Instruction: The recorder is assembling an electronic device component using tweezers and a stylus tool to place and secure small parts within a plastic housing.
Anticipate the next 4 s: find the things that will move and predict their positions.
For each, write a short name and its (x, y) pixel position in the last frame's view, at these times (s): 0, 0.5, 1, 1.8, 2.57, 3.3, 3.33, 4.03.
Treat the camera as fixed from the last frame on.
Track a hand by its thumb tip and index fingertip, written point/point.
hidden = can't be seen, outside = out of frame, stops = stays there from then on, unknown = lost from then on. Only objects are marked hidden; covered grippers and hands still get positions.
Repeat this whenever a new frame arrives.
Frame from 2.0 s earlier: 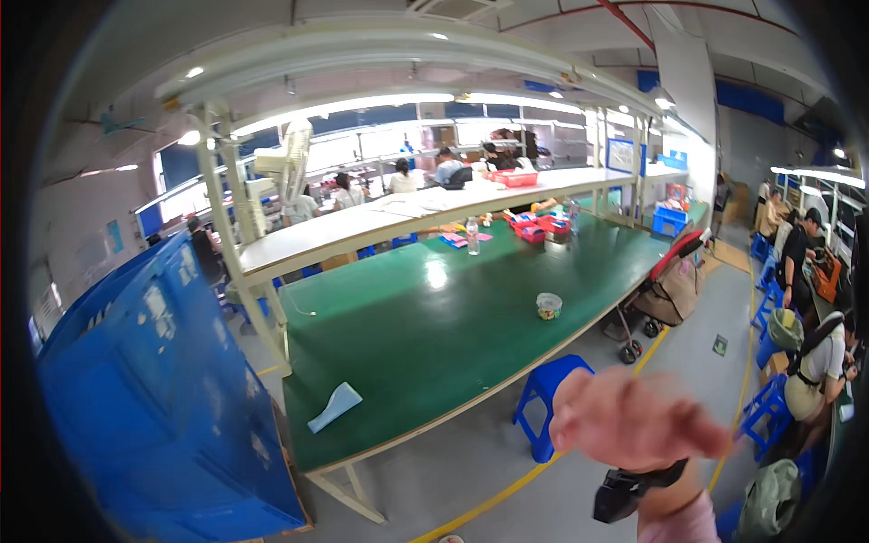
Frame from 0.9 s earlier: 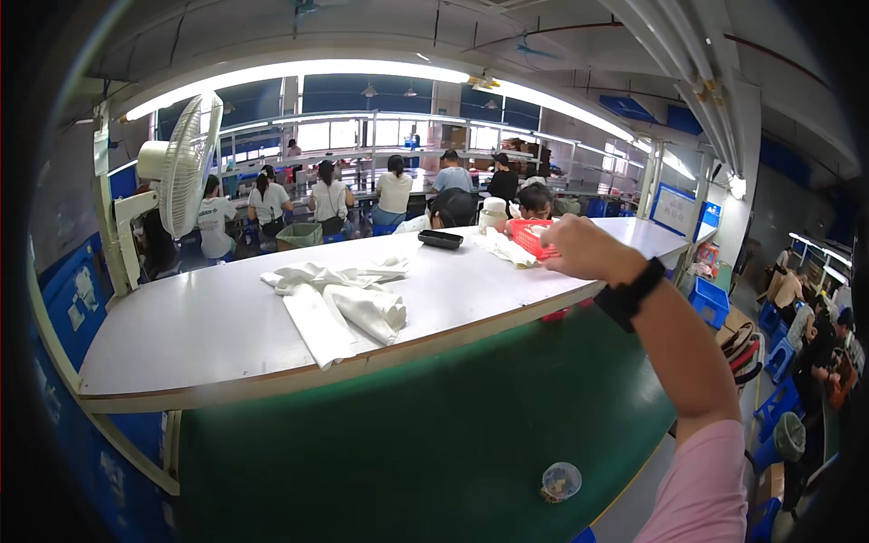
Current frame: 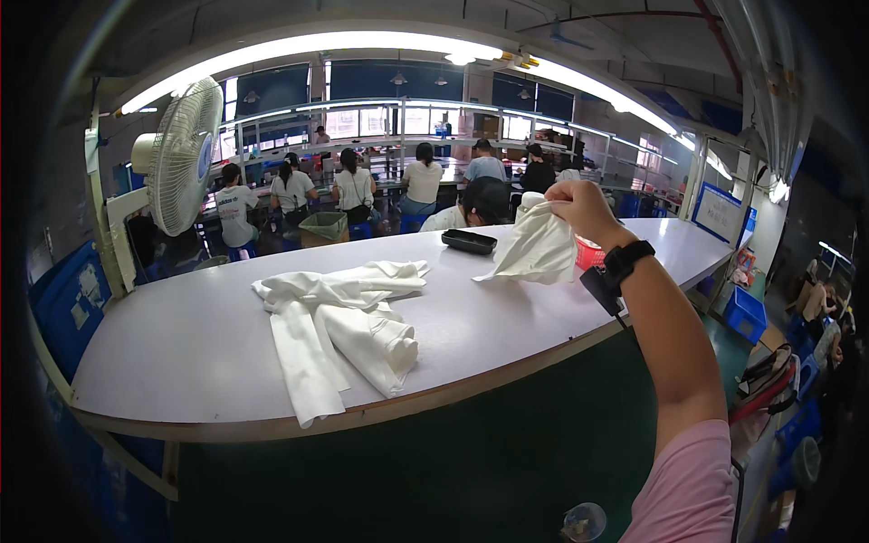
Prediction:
white cloth: (536, 248) (553, 272) (543, 284) (691, 326) hidden hidden hidden hidden
right hand: (558, 202)/(553, 199) (578, 212)/(579, 210) (556, 261)/(562, 258) (693, 59)/(673, 88) unknown

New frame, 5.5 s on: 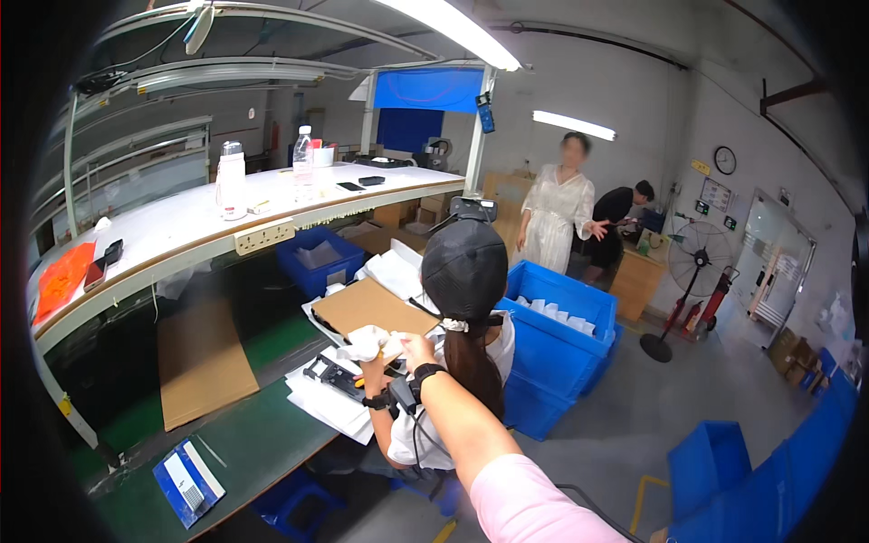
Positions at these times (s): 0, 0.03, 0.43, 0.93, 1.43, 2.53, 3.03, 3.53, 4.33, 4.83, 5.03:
white cloth: (368, 343) (370, 344) (311, 381) stops
left hand: outside outside outside outside outside outside outside (167, 538)/(153, 536) (165, 537)/(154, 535) outside (206, 540)/(201, 541)
right hand: (405, 331)/(405, 329) (402, 334)/(403, 331) (356, 471)/(357, 476) outside outside (471, 541)/(472, 542) (269, 469)/(263, 464) (223, 463)/(212, 450) (225, 460)/(213, 444) (228, 464)/(219, 454) (221, 459)/(214, 449)

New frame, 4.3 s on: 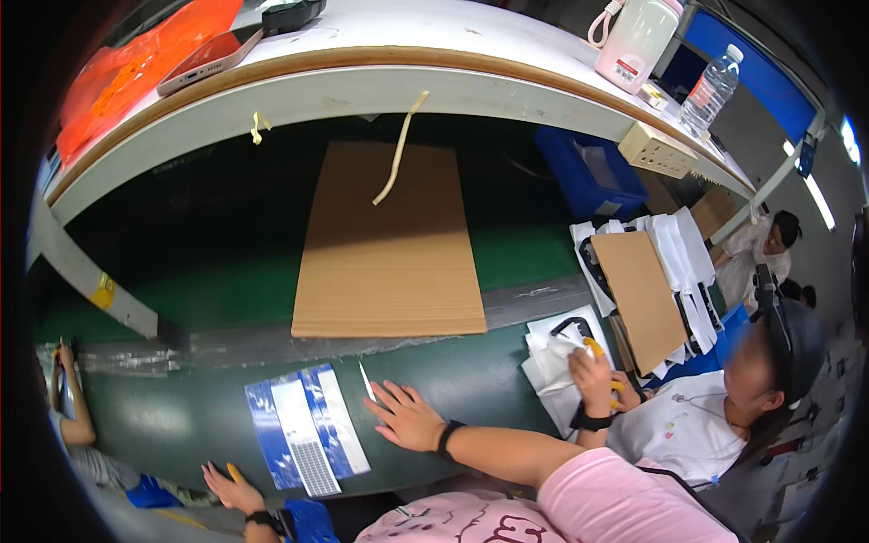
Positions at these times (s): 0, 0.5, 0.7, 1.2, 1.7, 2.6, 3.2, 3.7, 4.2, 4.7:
left hand: (224, 475)/(206, 469) (254, 457)/(244, 454) (268, 446)/(260, 442) (265, 443)/(261, 435) (273, 452)/(272, 446) (278, 497)/(282, 495) (265, 539)/(279, 539) (242, 530)/(246, 530) (225, 468)/(209, 449) (238, 469)/(225, 451)
right hand: (381, 428)/(369, 401) (380, 432)/(369, 411) (374, 426)/(367, 406) (376, 431)/(364, 405) (375, 432)/(366, 408) (390, 415)/(381, 392) (392, 412)/(391, 396) (391, 414)/(391, 401) (382, 412)/(391, 393) (384, 409)/(395, 391)

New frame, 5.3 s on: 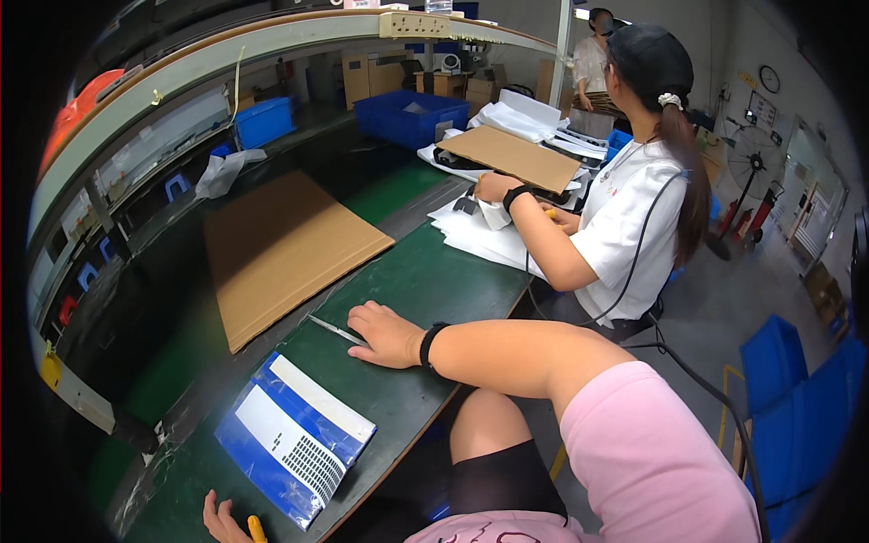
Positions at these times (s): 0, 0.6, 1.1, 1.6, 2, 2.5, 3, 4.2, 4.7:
left hand: (252, 518)/(228, 501) (248, 522)/(228, 503) (248, 522)/(228, 504) (246, 526)/(226, 507) (247, 520)/(224, 506) outside/(298, 534) (302, 540)/(292, 529) outside (194, 431)/(198, 427)
right hand: (356, 350)/(357, 330) (354, 349)/(353, 326) (353, 349)/(352, 325) (353, 346)/(353, 327) (353, 351)/(347, 327) (350, 349)/(342, 324) (365, 353)/(357, 326) (340, 338)/(337, 312) (317, 317)/(297, 309)

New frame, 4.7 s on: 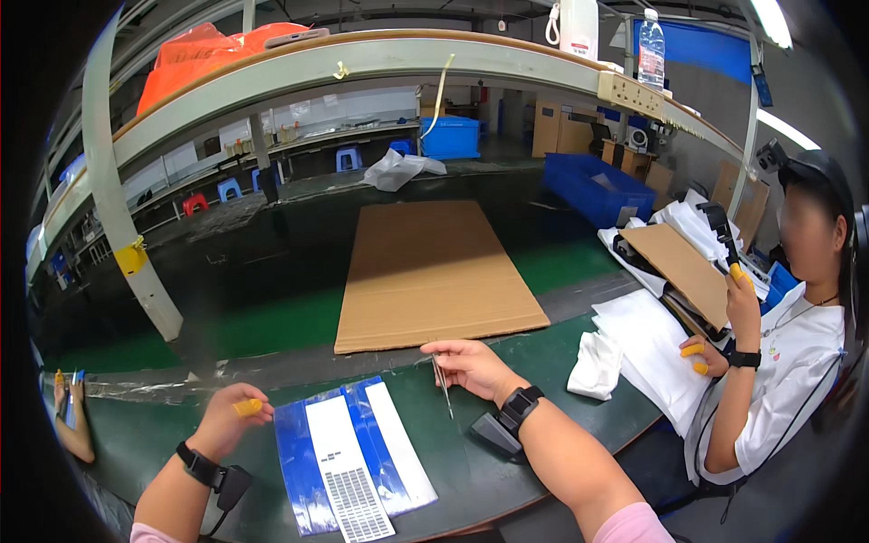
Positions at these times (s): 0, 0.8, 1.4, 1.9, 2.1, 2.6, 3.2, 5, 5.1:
metal tweezers: (443, 386) (442, 338) (450, 338) (451, 337) (450, 339) (461, 334) (467, 335) hidden hidden
black plastic housing: (725, 243) (725, 243) (725, 243) (725, 243) (725, 243) (725, 243) (445, 281) (276, 407) (278, 407)
left hand: (254, 402)/(259, 400) (261, 384)/(271, 384) (262, 385)/(272, 384) unknown
right hand: (439, 367)/(422, 349) (439, 347)/(438, 341) (439, 352)/(437, 343) (440, 350)/(438, 341) (439, 352)/(437, 344) (445, 344)/(442, 340) (443, 347)/(438, 345) (377, 494)/outside (359, 512)/outside

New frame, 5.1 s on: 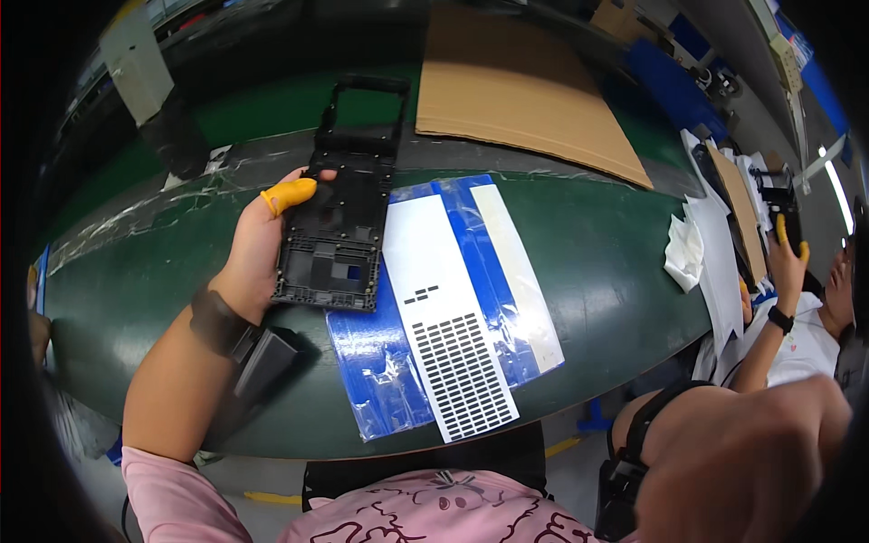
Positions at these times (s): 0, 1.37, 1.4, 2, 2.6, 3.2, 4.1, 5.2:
metal tweezers: hidden hidden hidden (594, 189) (511, 225) (519, 235) (519, 239) (516, 220)
black plastic housing: (344, 201) (348, 203) (346, 204) (375, 143) (395, 129) (393, 139) (395, 137) (424, 185)
left hand: (308, 184)/(332, 173) (313, 192)/(333, 177) (311, 191)/(332, 176) (353, 137)/(369, 110) (368, 131)/(376, 103) (375, 133)/(376, 107) (379, 136)/(381, 105) (408, 192)/(415, 164)

